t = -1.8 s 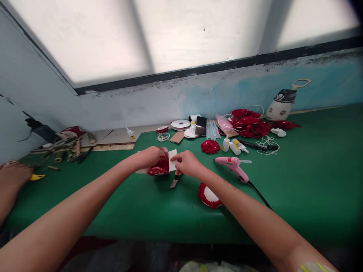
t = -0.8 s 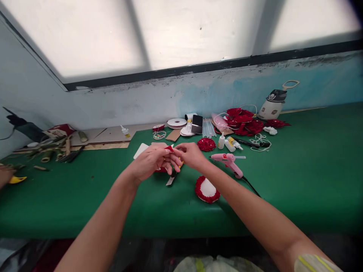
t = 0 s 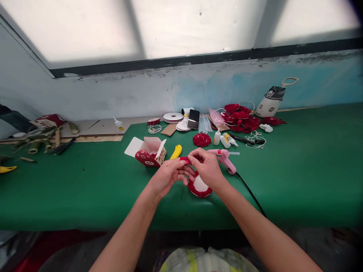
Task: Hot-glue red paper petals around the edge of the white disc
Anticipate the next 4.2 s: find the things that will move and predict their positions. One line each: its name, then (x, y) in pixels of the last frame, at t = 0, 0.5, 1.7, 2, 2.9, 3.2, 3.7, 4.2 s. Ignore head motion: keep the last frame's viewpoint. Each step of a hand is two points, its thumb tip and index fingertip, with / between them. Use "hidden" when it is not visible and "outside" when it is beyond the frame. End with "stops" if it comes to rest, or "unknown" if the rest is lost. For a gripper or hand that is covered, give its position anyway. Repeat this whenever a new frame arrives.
red paper petal: (185, 160) (186, 164) (192, 176) (192, 178) (194, 179) (194, 179) (195, 180) (196, 181)
left hand: (187, 161)/(194, 167) (187, 165)/(186, 164) (191, 177)/(196, 175) (191, 181)/(196, 181) (193, 181)/(196, 181) (194, 180)/(196, 181) stops
right hand: (189, 158)/(189, 161) (189, 163)/(190, 165) (197, 175)/(194, 179) (198, 179)/(196, 183) (195, 181)/(196, 185) (196, 180)/(195, 186) (198, 181)/(197, 186) (200, 184)/(198, 189)

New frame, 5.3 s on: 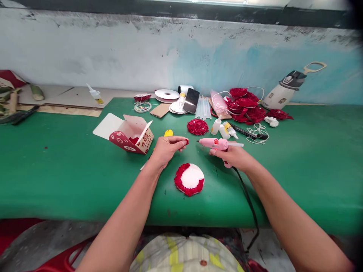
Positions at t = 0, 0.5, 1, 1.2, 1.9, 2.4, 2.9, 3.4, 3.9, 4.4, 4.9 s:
pink hot glue gun: (219, 146) (226, 141) (227, 146) (226, 146) (225, 147) (227, 148) (225, 147) (224, 149) (223, 148) (224, 148) (221, 155)
red paper petal: (187, 141) (188, 142) (190, 142) (191, 143) (192, 143) (192, 142) (193, 143) (193, 144) (192, 145) (188, 144) (190, 155)
left hand: (189, 142)/(188, 140) (190, 141)/(188, 141) (191, 142)/(190, 143) (192, 143)/(192, 144) (194, 142)/(193, 144) (193, 143)/(193, 144) (194, 143)/(193, 144) (194, 144)/(193, 144) (194, 144)/(193, 145) (191, 143)/(190, 144) (192, 154)/(191, 155)
right hand: (211, 151)/(207, 144) (221, 145)/(218, 156) (220, 154)/(216, 164) (219, 155)/(215, 164) (218, 156)/(219, 165) (219, 157)/(219, 165) (217, 157)/(220, 166) (216, 158)/(218, 166) (216, 156)/(221, 166) (219, 157)/(222, 166) (218, 164)/(220, 173)

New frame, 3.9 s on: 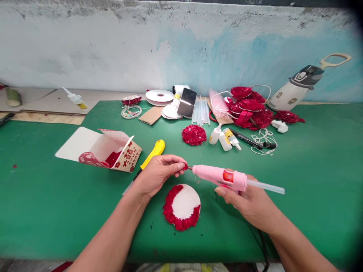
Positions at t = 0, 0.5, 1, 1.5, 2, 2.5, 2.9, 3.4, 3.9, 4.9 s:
pink hot glue gun: (225, 178) (226, 178) (220, 184) (212, 184) (212, 182) (213, 180) (213, 181) (211, 180) (214, 185) (212, 184)
red paper petal: (185, 166) (181, 164) (183, 178) (185, 181) (187, 181) (186, 182) (185, 181) (184, 181) (185, 184) (184, 186)
left hand: (187, 165)/(187, 165) (183, 165)/(183, 163) (185, 178)/(185, 177) (187, 180)/(188, 181) (188, 181)/(190, 180) (188, 183)/(186, 181) (184, 180)/(184, 180) (182, 179)/(184, 179) (185, 183)/(186, 183) (182, 185)/(185, 187)
right hand: (215, 186)/(222, 196) (219, 187)/(223, 196) (218, 196)/(221, 205) (213, 198)/(219, 204) (213, 195)/(222, 202) (212, 192)/(224, 202) (212, 193)/(225, 202) (212, 194)/(222, 201) (216, 199)/(229, 206) (213, 197)/(223, 206)

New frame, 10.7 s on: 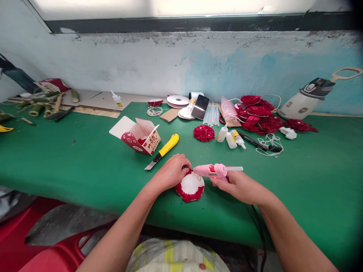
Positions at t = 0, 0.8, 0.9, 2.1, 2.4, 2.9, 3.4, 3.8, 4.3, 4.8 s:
right hand: (213, 179)/(219, 187) (214, 180)/(218, 186) (213, 179)/(220, 186) (213, 181)/(228, 187) (213, 181)/(227, 187) (212, 181)/(220, 189) (216, 180)/(213, 185) (215, 180)/(215, 186) (213, 179)/(225, 186) (214, 181)/(225, 188)

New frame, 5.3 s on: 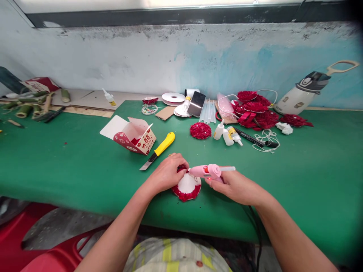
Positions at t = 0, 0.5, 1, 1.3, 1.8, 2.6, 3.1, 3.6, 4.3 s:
pink hot glue gun: (208, 172) (208, 168) (209, 166) (210, 167) (211, 169) (209, 168) (209, 166) (209, 164) (219, 168)
left hand: (183, 170)/(188, 172) (181, 172)/(189, 169) (184, 171)/(190, 168) (182, 173)/(190, 168) (181, 172)/(188, 169) (179, 172)/(189, 168) (179, 173)/(188, 170) (179, 173)/(188, 170) (166, 151)/(170, 153)
right hand: (209, 181)/(220, 187) (208, 177)/(213, 187) (207, 174)/(213, 185) (207, 176)/(214, 185) (210, 177)/(216, 186) (208, 177)/(220, 184) (209, 176)/(213, 184) (209, 174)/(204, 176) (217, 179)/(222, 187)

